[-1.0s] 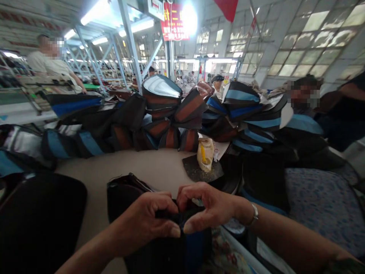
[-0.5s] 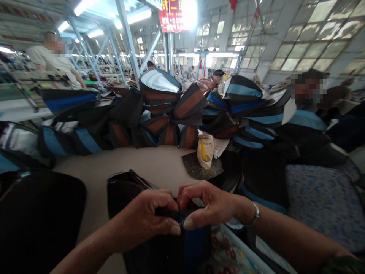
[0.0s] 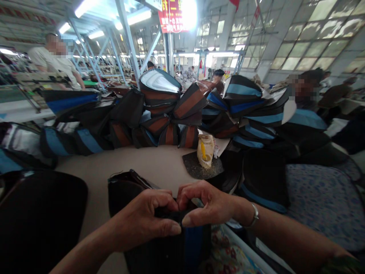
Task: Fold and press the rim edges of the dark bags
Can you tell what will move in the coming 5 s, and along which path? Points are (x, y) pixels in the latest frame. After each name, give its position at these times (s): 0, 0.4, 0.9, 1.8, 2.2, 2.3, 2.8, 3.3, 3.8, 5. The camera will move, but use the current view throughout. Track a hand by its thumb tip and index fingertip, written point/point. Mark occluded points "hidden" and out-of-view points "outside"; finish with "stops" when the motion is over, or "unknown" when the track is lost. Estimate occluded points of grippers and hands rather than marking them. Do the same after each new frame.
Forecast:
black bag with royal blue stripe: (163, 237) (162, 240) (164, 237) (160, 239) (162, 243) (167, 241) (164, 242) (135, 237) (119, 247) (128, 247)
left hand: (182, 232)/(180, 224) (183, 235)/(180, 227) (176, 220)/(177, 226) (175, 214)/(177, 227) (183, 214)/(171, 229) (181, 216)/(168, 231) (169, 213)/(162, 225) (117, 205)/(117, 216) (118, 229)/(124, 210) (128, 226)/(127, 236)
right hand: (183, 230)/(183, 216) (183, 229)/(183, 221) (182, 226)/(185, 216) (189, 216)/(187, 221) (194, 220)/(191, 221) (198, 210)/(190, 214) (182, 219)/(181, 218) (162, 232)/(147, 205) outside/(119, 211) (142, 215)/(145, 216)

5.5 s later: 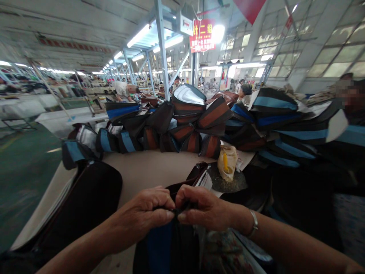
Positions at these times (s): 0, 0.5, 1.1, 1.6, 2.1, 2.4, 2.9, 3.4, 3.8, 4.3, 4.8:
black bag with royal blue stripe: (171, 232) (173, 236) (176, 235) (184, 235) (187, 239) (191, 236) (190, 213) (183, 204) (196, 205) (191, 208) (191, 206)
left hand: (169, 216)/(170, 224) (170, 220)/(170, 227) (171, 214)/(173, 224) (184, 218)/(171, 234) (184, 226)/(182, 238) (176, 222)/(176, 235) unknown
right hand: (178, 224)/(180, 212) (181, 220)/(183, 218) (186, 214)/(184, 213) (195, 224)/(190, 224) (195, 231)/(196, 232) (201, 231)/(210, 236) (184, 239)/(198, 232) (187, 198)/(194, 179) (187, 193)/(193, 188) (223, 220)/(219, 203) (209, 219)/(212, 210)

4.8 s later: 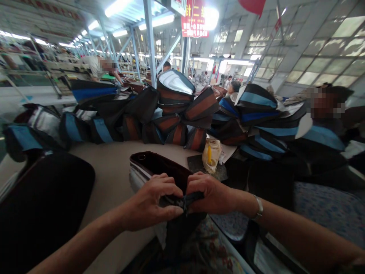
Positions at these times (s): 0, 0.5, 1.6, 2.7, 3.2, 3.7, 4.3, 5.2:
black bag with royal blue stripe: (168, 202) (165, 205) (168, 206) (141, 231) (138, 230) (140, 230) (143, 228) (149, 228)
left hand: (181, 213)/(182, 206) (177, 212)/(180, 213) (191, 208)/(185, 220) (129, 233)/(146, 218) (137, 231)/(147, 234) (148, 227)/(147, 232) (151, 222)/(146, 239) (144, 232)/(154, 236)
right hand: (187, 214)/(190, 205) (186, 222)/(188, 207) (194, 213)/(200, 218) (151, 247)/(160, 217) (148, 253)/(159, 220) (153, 228)/(160, 221) (162, 224)/(156, 224) (167, 222)/(167, 226)

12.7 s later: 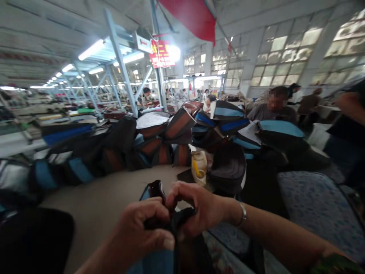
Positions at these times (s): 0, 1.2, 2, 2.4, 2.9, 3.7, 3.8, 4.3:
black bag with light blue and brown stripes: (165, 240) (167, 258) (168, 258) (162, 265) (174, 262) outside outside outside
left hand: (176, 241)/(161, 236) (178, 256)/(166, 260) (163, 238)/(165, 259) (172, 237)/(161, 269) (166, 259)/(160, 273) (93, 259)/(104, 253) (103, 263)/(119, 248) (128, 266)/(129, 273)
right hand: (181, 253)/(171, 208) (181, 262)/(179, 243) (174, 241)/(176, 237) (176, 256)/(186, 265) (182, 244)/(186, 239) (137, 258)/(146, 240) (130, 269)/(142, 248) outside/(140, 248)

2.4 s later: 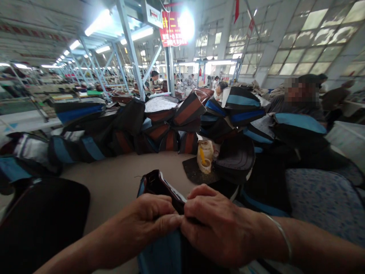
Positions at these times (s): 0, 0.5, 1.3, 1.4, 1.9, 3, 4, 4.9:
black bag with light blue and brown stripes: (174, 237) (185, 236) (136, 252) (135, 259) (138, 259) (142, 253) (141, 256) (149, 249)
left hand: (184, 215)/(172, 241) (177, 233)/(171, 244) (111, 225)/(120, 221) (120, 229)/(134, 218) (144, 234)/(144, 240) (140, 226)/(140, 234) (138, 230)/(143, 237) (138, 225)/(137, 232)
right hand: (187, 231)/(196, 240) (194, 222)/(197, 218) (151, 229)/(158, 215) (145, 237)/(155, 221) (145, 244)/(153, 221) (160, 216)/(157, 214) (157, 218)/(157, 220) (152, 212)/(158, 215)

